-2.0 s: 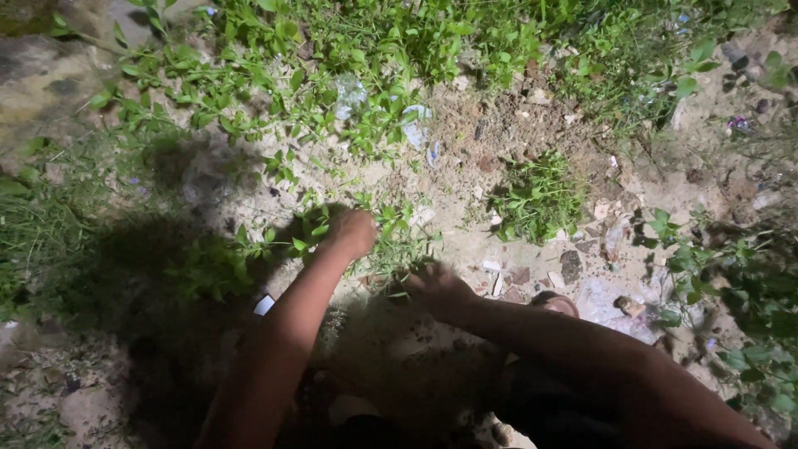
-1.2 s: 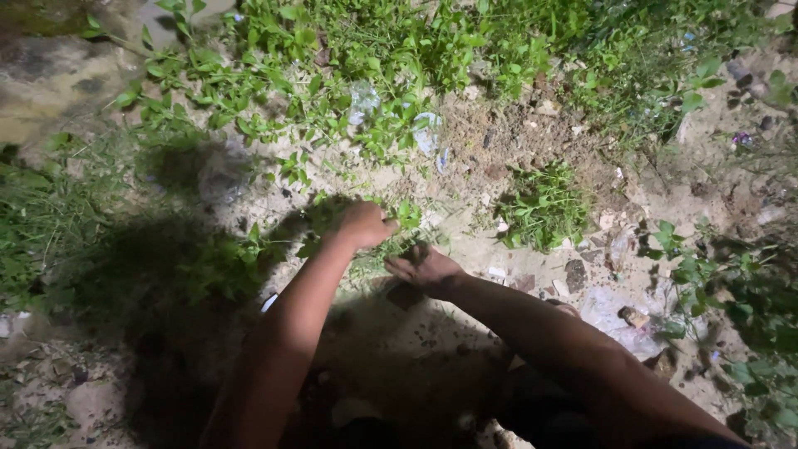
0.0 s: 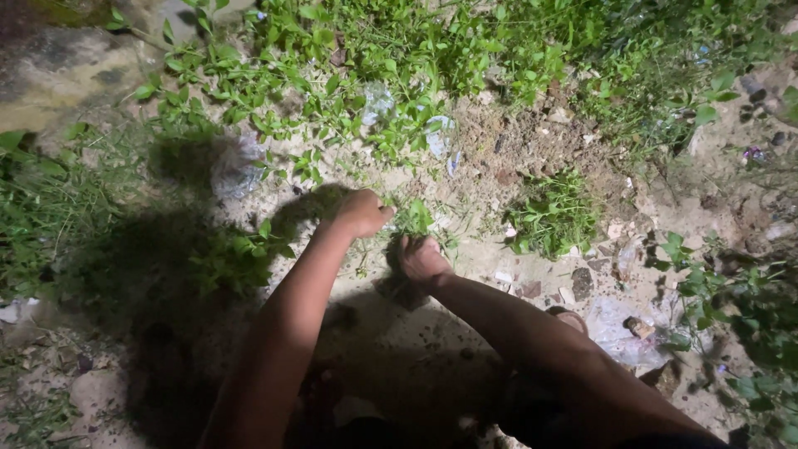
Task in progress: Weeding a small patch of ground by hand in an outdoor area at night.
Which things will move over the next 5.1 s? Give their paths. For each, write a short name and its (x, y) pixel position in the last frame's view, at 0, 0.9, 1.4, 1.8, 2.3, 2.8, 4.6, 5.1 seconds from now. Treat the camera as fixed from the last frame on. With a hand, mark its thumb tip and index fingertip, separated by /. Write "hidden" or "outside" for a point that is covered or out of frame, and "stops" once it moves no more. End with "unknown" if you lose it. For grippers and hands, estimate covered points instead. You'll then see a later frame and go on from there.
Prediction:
grass clump with soil-covered roots: (418, 232) (427, 227) (429, 229) (432, 231) (429, 235) (424, 222) (424, 213) (425, 213)
right hand: (412, 254)/(413, 242) (412, 258)/(419, 264) (412, 262)/(421, 266) (415, 269)/(425, 271) (424, 273)/(434, 282) (423, 263)/(433, 275) (433, 252)/(438, 268) (432, 258)/(442, 267)

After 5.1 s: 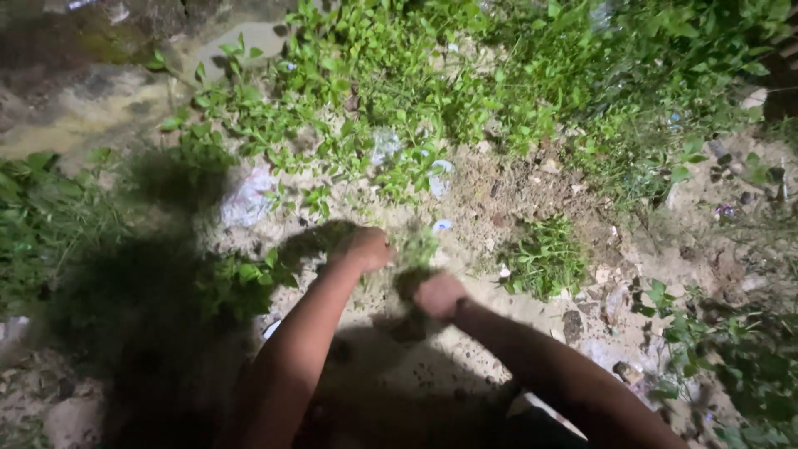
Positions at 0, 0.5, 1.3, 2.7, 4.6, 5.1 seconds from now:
grass clump with soil-covered roots: (418, 253) (415, 257) (412, 249) (408, 257) (411, 249) (407, 222)
left hand: (397, 255)/(379, 258) (392, 259)/(375, 266) (384, 250)/(373, 264) (385, 257)/(369, 254) (381, 255)/(363, 256) (378, 255)/(364, 258)
right hand: (424, 297)/(433, 306) (421, 298)/(431, 309) (425, 284)/(431, 293) (414, 302)/(432, 307) (437, 278)/(449, 286) (437, 266)/(453, 278)

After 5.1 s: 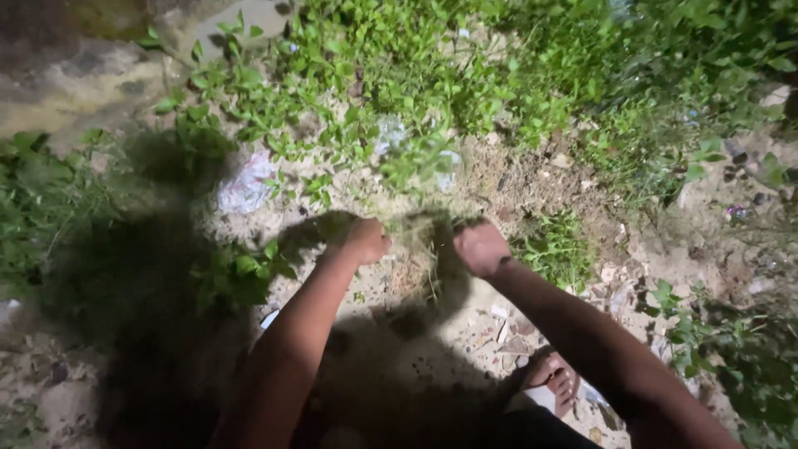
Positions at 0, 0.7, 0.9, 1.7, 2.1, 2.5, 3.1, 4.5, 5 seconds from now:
grass clump with soil-covered roots: (421, 206) (428, 199) (451, 174) (566, 103) outside (584, 261) (544, 266) (543, 277) (532, 280)
left hand: (391, 238)/(376, 241) (385, 232)/(375, 243) (388, 238)/(376, 250) (404, 231)/(396, 239) (402, 223)/(395, 232) (409, 231)/(400, 238) (402, 233)/(392, 245) (413, 233)/(402, 245) (414, 232)/(406, 241)
right hand: (451, 252)/(467, 266) (466, 229)/(465, 222) (489, 177)/(491, 179) (610, 121)/(609, 124) (796, 152)/outside (640, 270)/(619, 260) (577, 274)/(583, 253) (588, 279)/(609, 283) (586, 274)/(601, 256)

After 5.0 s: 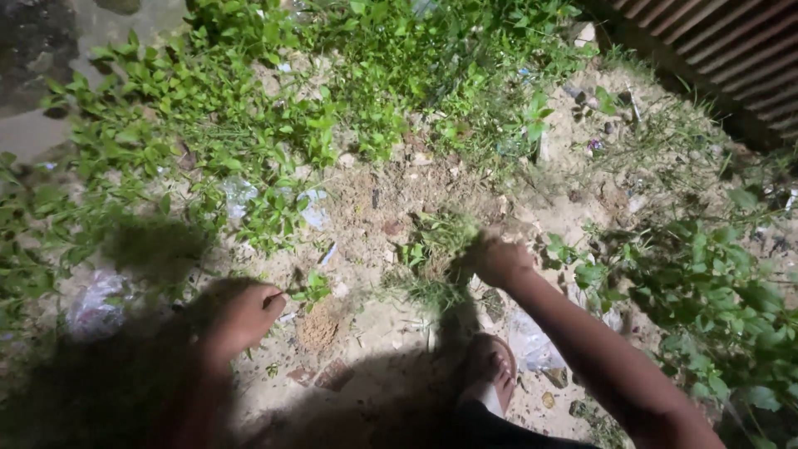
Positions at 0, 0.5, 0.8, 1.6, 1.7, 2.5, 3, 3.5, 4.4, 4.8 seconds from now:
grass clump with soil-covered roots: (439, 277) (423, 282) (422, 270) stops
left hand: (283, 298)/(284, 307) (308, 290)/(309, 294) (301, 290)/(304, 293) (299, 285)/(281, 301) (294, 285)/(285, 300) (323, 282)/(321, 293) (325, 280)/(324, 290) (309, 276)/(315, 277) (256, 327)/(262, 330) (254, 328)/(261, 328)
right hand: (466, 263)/(475, 240) (441, 275)/(470, 284) (474, 231)/(486, 227) (495, 239)/(481, 255) (516, 217)/(498, 243) (515, 202)/(512, 215) (543, 175)/(534, 190) (485, 212)/(489, 215) (326, 334)/(344, 333) (323, 332)/(327, 312)

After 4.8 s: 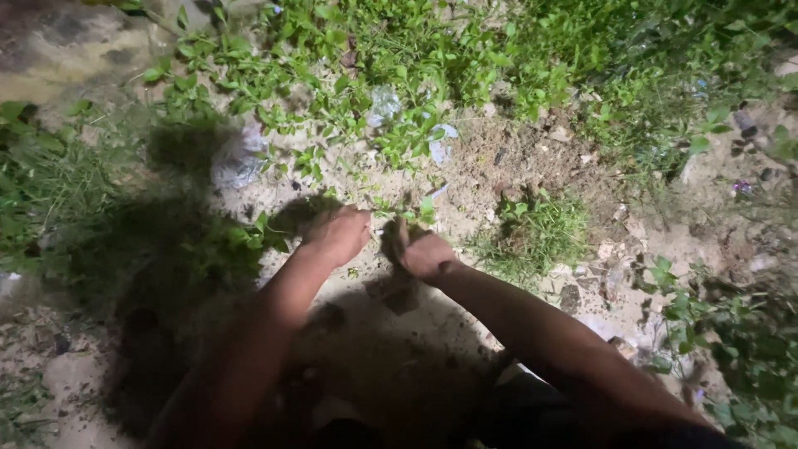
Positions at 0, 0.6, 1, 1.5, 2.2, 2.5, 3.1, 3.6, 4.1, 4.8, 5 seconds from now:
small broadleaf weed: (421, 212) (418, 213) (418, 214) (420, 219) (418, 207) (409, 208) hidden hidden hidden (503, 212) (528, 208)
leafy green weed sprig: hidden hidden hidden hidden hidden hidden hidden (322, 215) (318, 227) (312, 244) (315, 244)
left hand: (364, 232)/(366, 236) (361, 239)/(362, 244) (360, 241)/(362, 245) (363, 238)/(363, 238) (363, 246)/(362, 243) (365, 239)/(366, 238) (372, 236)/(373, 234) (390, 215)/(395, 215) (374, 218)/(378, 223) (378, 222)/(387, 221) (386, 223)/(397, 220)
right hand: (399, 266)/(408, 251) (396, 234)/(404, 238) (394, 253)/(407, 235) (404, 242)/(419, 256) (432, 209)/(430, 230) (426, 208)/(423, 216) (434, 210)/(435, 233) (441, 215)/(459, 219) (451, 217)/(459, 214) (518, 214)/(518, 209) (543, 209)/(549, 210)

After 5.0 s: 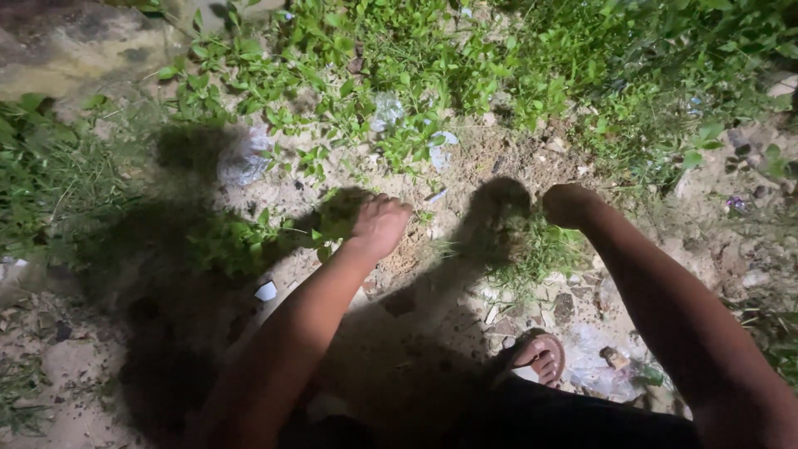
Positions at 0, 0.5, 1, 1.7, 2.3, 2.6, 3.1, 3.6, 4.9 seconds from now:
left hand: (395, 222)/(405, 220) (413, 226)/(422, 219) (430, 240)/(430, 215) (421, 231)/(421, 229) (418, 220)/(417, 212) (421, 218)/(417, 215) (412, 214)/(411, 210) (413, 190)/(411, 190) (397, 198)/(395, 198)
right hand: (549, 217)/(554, 217) (543, 199)/(550, 201) (512, 221)/(517, 224) (498, 226)/(513, 240) (505, 233)/(516, 237) (504, 230)/(516, 236) (499, 237)/(511, 243) (490, 222)/(501, 243) (494, 241)/(505, 245)

